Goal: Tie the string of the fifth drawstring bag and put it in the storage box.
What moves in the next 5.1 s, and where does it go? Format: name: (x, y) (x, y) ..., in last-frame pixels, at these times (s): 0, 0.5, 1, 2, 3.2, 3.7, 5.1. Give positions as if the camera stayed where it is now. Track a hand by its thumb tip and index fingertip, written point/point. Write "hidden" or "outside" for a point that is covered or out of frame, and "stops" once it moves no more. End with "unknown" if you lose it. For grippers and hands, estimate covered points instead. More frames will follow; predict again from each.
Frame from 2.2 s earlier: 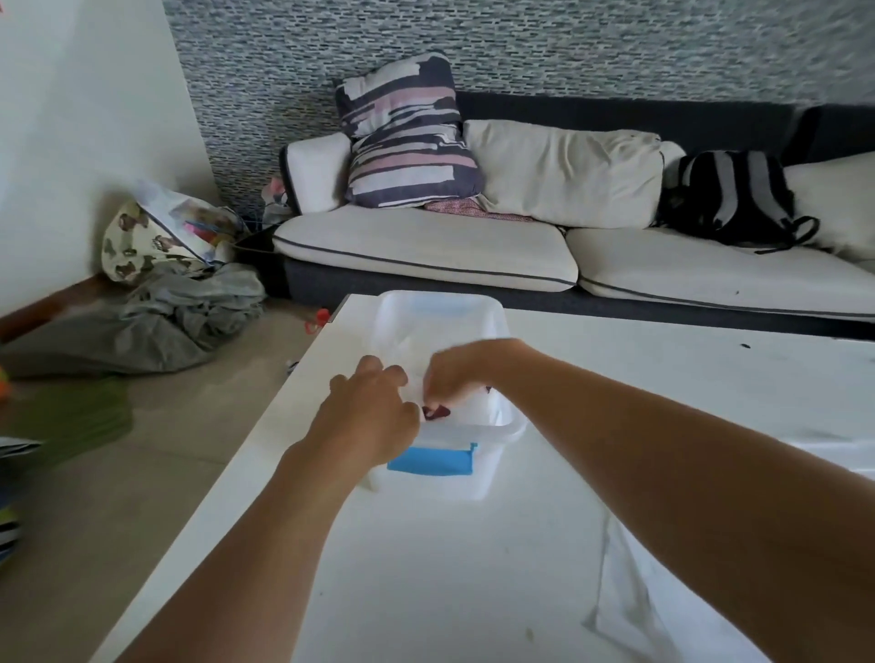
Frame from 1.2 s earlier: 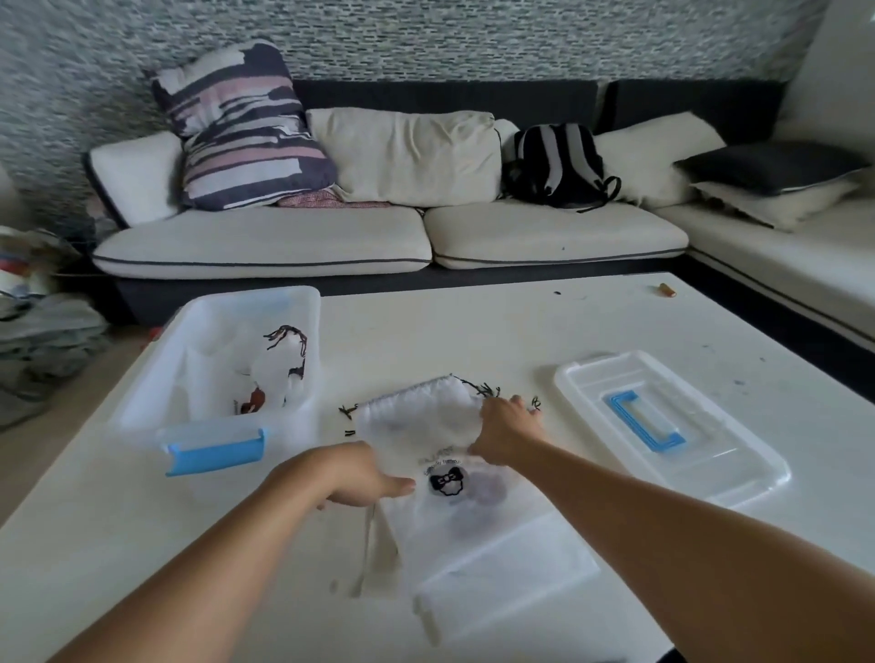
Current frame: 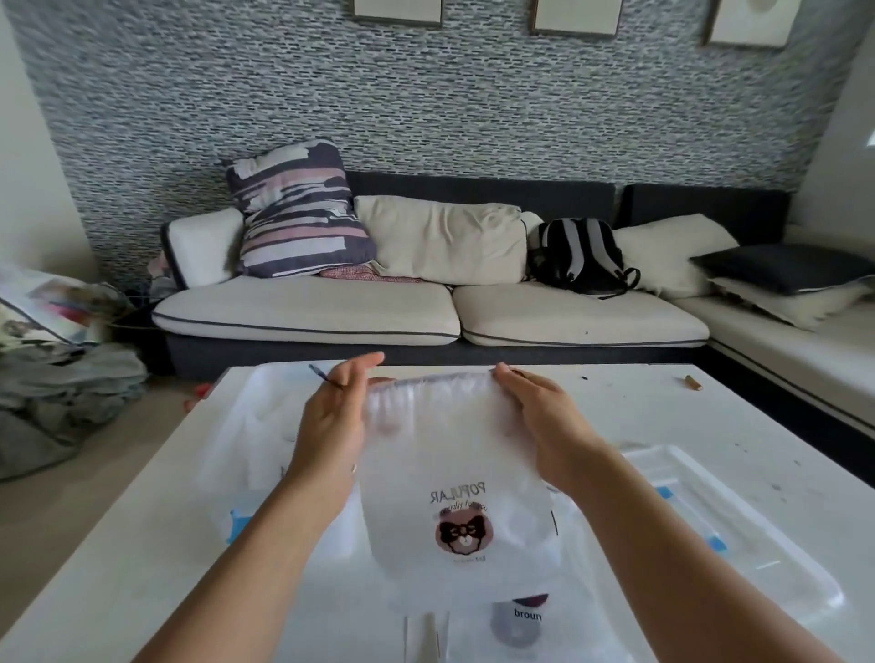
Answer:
white bear-print drawstring bag: (455, 489) (434, 480) (451, 438) (440, 593) (443, 565) (439, 545) (457, 477)
left hand: (361, 355)/(383, 359) (310, 387)/(350, 395) (218, 383)/(224, 399) (432, 389)/(461, 427) (417, 413)/(455, 429) (406, 390)/(426, 418) (331, 366)/(339, 397)
right hand: (492, 366)/(481, 381) (540, 356)/(563, 391) (622, 359)/(627, 375) (430, 363)/(435, 399) (455, 381)/(454, 385) (429, 421)/(435, 445) (522, 376)/(524, 383)

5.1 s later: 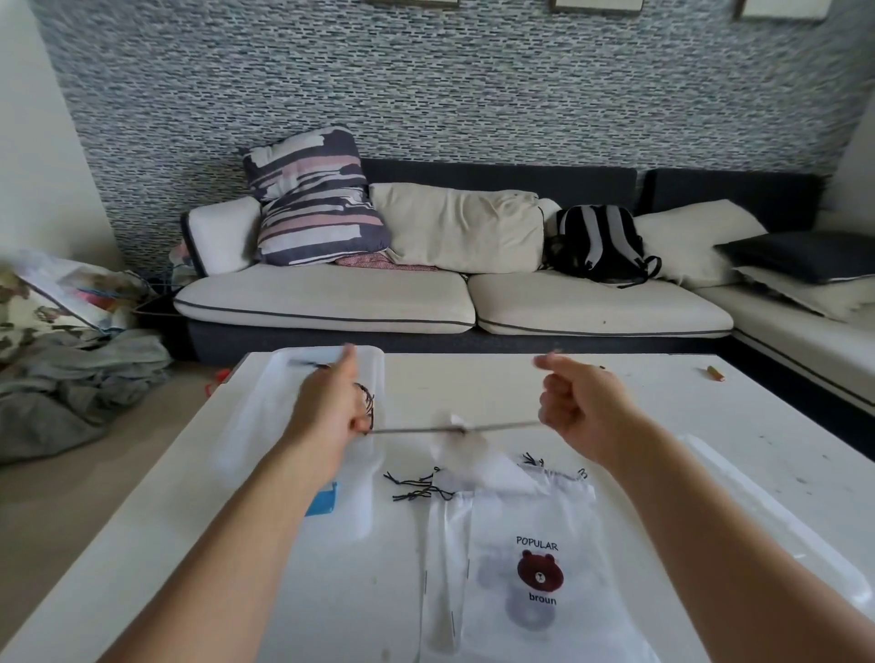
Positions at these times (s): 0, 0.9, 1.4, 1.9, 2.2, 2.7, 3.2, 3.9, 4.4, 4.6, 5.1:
white bear-print drawstring bag: (474, 461) (470, 504) (475, 530) (482, 517) (486, 476) (469, 518) (466, 528) (480, 531) (472, 478) stops
left hand: (349, 350)/(357, 379) (442, 382)/(455, 409) (448, 407)/(465, 441) (453, 399)/(455, 439) (452, 375)/(478, 391) (446, 384)/(468, 405) (453, 391)/(470, 397) (473, 406)/(483, 431) (416, 380)/(444, 387) (412, 370)/(438, 385) (421, 377)/(456, 384)
right hand: (540, 361)/(542, 369) (467, 406)/(485, 438) (469, 416)/(458, 401) (461, 408)/(462, 412) (481, 359)/(502, 371) (468, 372)/(464, 385) (480, 377)/(476, 383) (448, 383)/(452, 397) (465, 394)/(468, 406) (457, 391)/(458, 404) (460, 386)/(459, 407)

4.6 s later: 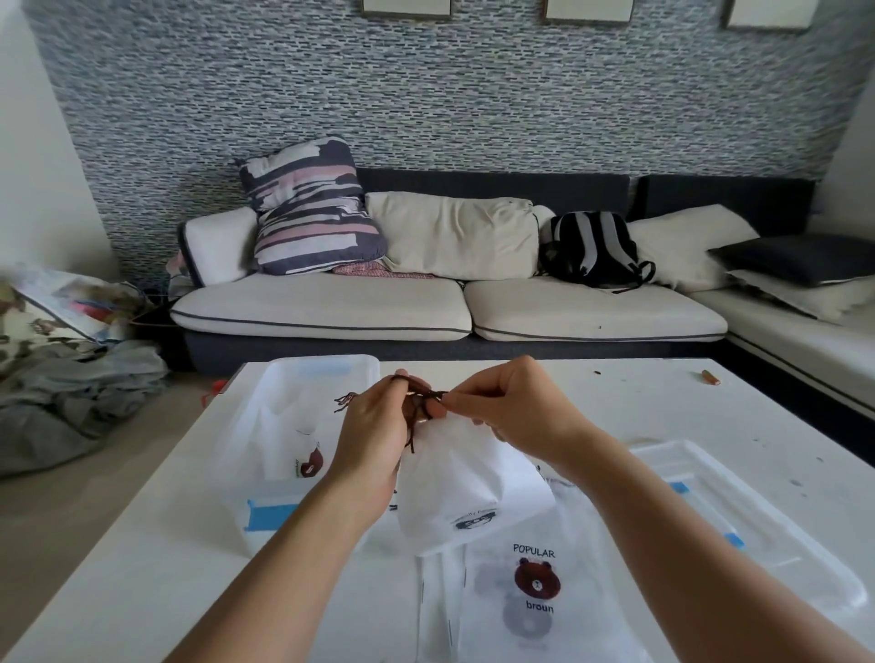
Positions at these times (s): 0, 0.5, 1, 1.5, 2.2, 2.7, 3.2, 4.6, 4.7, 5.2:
white bear-print drawstring bag: (465, 487) (462, 492) (461, 509) (447, 457) (439, 496) (440, 493) (449, 474) (454, 503) (431, 489) (436, 457)
left hand: (405, 380)/(431, 394) (414, 386)/(448, 393) (429, 382)/(434, 388) (430, 380)/(428, 366) (448, 395)/(449, 391) (447, 385)/(448, 377) (444, 377)/(446, 375) (436, 392)/(444, 393) (430, 391)/(439, 392) (441, 391)/(447, 389)
right hand: (449, 400)/(451, 413) (452, 395)/(452, 416) (462, 405)/(450, 412) (450, 406)/(451, 405) (438, 433)/(438, 426) (443, 407)/(431, 410) (453, 399)/(445, 381) (451, 406)/(440, 403) (453, 395)/(436, 404) (442, 415)/(449, 406)

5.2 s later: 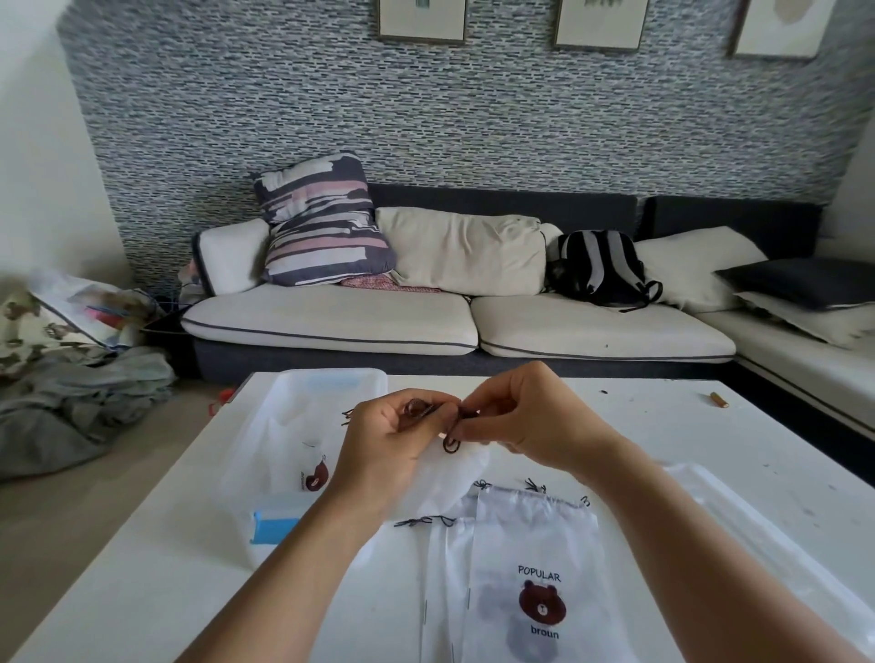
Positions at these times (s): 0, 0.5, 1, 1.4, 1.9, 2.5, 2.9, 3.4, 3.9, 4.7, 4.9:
white bear-print drawstring bag: (444, 476) (475, 466) (454, 522) (475, 494) (477, 485) (430, 493) (461, 520) (485, 532) (484, 526) (464, 502) (448, 506)
left hand: (451, 409)/(457, 408) (456, 408)/(465, 409) (445, 404)/(451, 404) (445, 403)/(446, 401) (444, 396)/(446, 394) (437, 394)/(441, 386) (451, 406)/(452, 401) (447, 411)/(458, 412) (449, 402)/(450, 399) (432, 396)/(431, 392) (431, 398)/(433, 394)
right hand: (452, 433)/(458, 424) (460, 424)/(484, 428) (462, 426)/(452, 410) (463, 431)/(451, 412) (465, 409)/(454, 376) (456, 421)/(448, 375) (452, 427)/(461, 427) (461, 423)/(487, 422) (462, 422)/(472, 429) (461, 379)/(449, 373) (464, 382)/(435, 372)

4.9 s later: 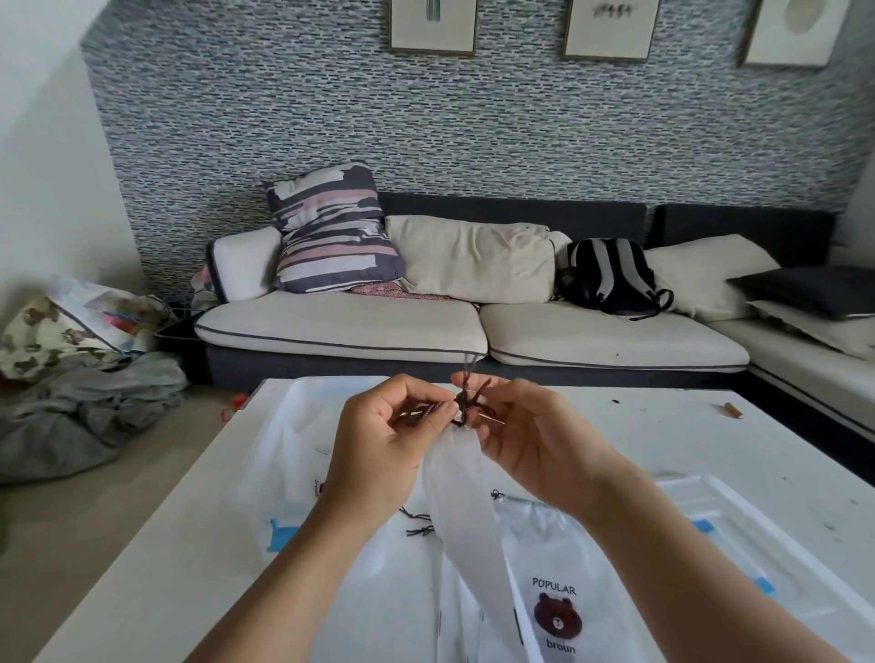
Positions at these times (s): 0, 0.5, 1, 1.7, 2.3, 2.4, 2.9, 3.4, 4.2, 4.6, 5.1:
white bear-print drawstring bag: (468, 517) (465, 527) (504, 497) (486, 522) (516, 529) (515, 531) (510, 523) (478, 509) (481, 520) (489, 529) (521, 548)
left hand: (449, 407)/(452, 404) (455, 413)/(458, 406) (442, 408)/(449, 377) (454, 415)/(463, 418) (445, 418)/(459, 422) (445, 421)/(459, 422) (464, 418)/(482, 440) (449, 401)/(439, 420) (448, 417)/(423, 404) (465, 425)/(470, 411) (455, 438)/(463, 432)
right hand: (483, 392)/(453, 382) (459, 423)/(459, 418) (466, 402)/(459, 414) (456, 406)/(448, 424) (464, 412)/(465, 433) (464, 414)/(465, 433) (467, 417)/(466, 435) (480, 411)/(486, 435) (469, 424)/(464, 443) (469, 421)/(462, 439) (473, 435)/(471, 452)

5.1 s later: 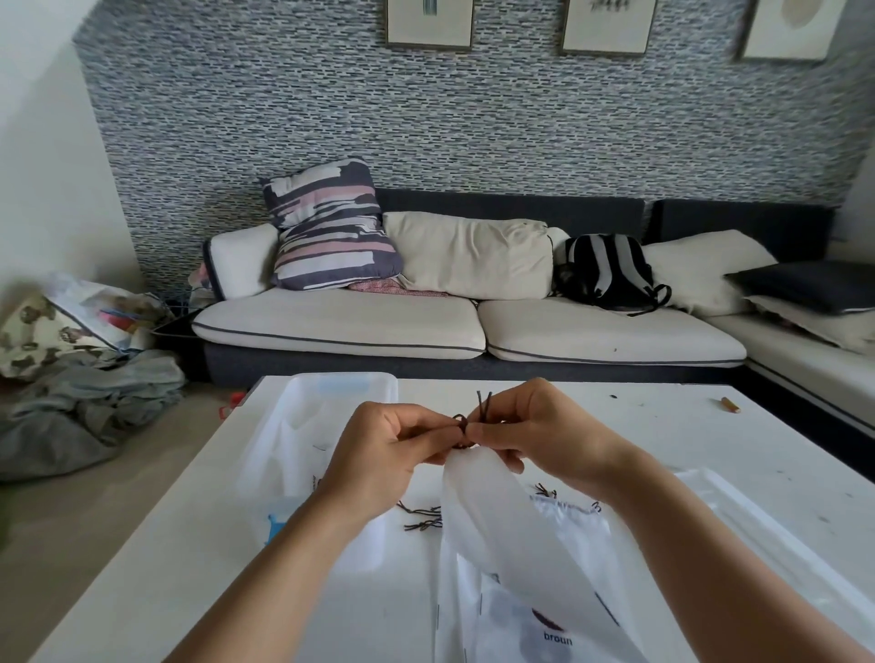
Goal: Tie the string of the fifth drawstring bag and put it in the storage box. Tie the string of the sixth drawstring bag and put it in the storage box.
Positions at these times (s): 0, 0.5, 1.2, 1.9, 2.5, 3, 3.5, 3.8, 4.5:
white bear-print drawstring bag: (517, 540) (495, 500) (497, 512) (472, 554) (410, 519) (341, 457) (333, 454) stops
white bear-print drawstring bag: (545, 625) (545, 625) (545, 625) (545, 625) (545, 625) (545, 625) (545, 625) (551, 604) (492, 480)
left hand: (451, 432)/(460, 427) (452, 421)/(467, 429) (434, 444)/(441, 430) (387, 426)/(381, 436) (304, 408)/(321, 406) (293, 454)/(290, 439) (309, 425)/(310, 425) (464, 522)/(459, 504) (456, 392)/(458, 409)
right hand: (470, 429)/(468, 446) (461, 411)/(489, 431) (462, 420)/(462, 429) (476, 438)/(481, 424) (397, 398)/(438, 413) (312, 459)/(332, 409) (394, 385)/(399, 391) (538, 550)/(551, 504) (536, 421)/(543, 412)

